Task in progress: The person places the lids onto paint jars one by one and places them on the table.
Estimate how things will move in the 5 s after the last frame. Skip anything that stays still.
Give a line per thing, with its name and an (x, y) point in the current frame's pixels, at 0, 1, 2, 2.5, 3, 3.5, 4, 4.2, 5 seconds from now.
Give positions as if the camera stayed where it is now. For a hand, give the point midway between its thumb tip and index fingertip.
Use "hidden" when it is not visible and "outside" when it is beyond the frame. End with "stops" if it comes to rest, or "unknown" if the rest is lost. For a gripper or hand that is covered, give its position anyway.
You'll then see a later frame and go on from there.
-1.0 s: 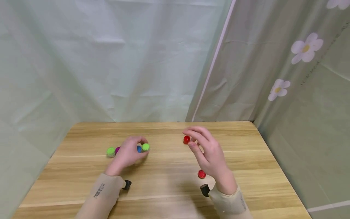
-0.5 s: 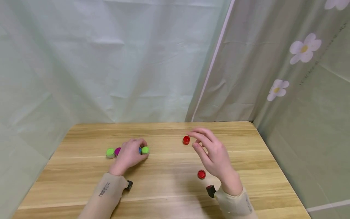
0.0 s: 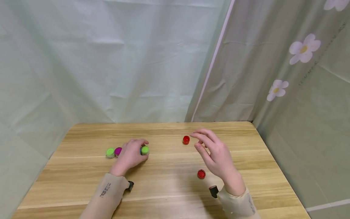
small red paint jar: (186, 140) (186, 140) (185, 139) (175, 142) (166, 144) (169, 147) (172, 149) (174, 151) (177, 153)
red jar lid: (201, 174) (201, 174) (201, 174) (201, 174) (199, 172) (187, 145) (174, 148) (176, 149) (180, 152)
left hand: (142, 149) (178, 141) (181, 141) (175, 144) (170, 148) (174, 150) (177, 153) (178, 156) (179, 160)
right hand: (186, 140) (198, 165) (198, 167) (193, 175) (191, 174) (181, 151) (170, 151) (170, 152) (174, 158)

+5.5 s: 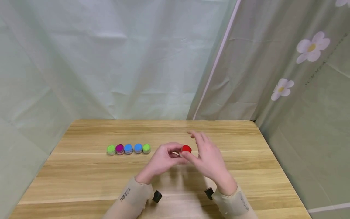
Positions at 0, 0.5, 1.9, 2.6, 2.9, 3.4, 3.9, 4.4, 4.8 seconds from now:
right hand: (177, 145) (174, 149) (178, 148) (176, 153) (177, 154) (176, 149) (176, 151) (174, 153) (175, 155)

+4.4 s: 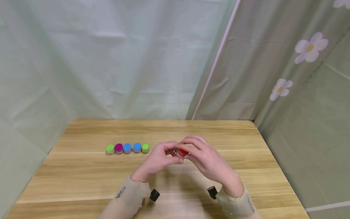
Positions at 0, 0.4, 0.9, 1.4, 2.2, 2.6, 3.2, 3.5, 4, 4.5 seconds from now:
small red paint jar: (181, 153) (183, 154) (183, 153) (181, 151) (181, 152) (181, 152) (184, 152) (183, 153) (180, 150) (159, 147)
red jar lid: (183, 151) (184, 152) (185, 151) (183, 149) (182, 150) (182, 150) (185, 151) (185, 151) (181, 149) (159, 145)
left hand: (180, 157) (181, 157) (181, 156) (180, 153) (179, 154) (179, 154) (180, 157) (181, 156) (177, 151) (155, 148)
right hand: (174, 152) (175, 154) (176, 149) (175, 149) (173, 151) (173, 151) (175, 155) (176, 154) (177, 145) (180, 143)

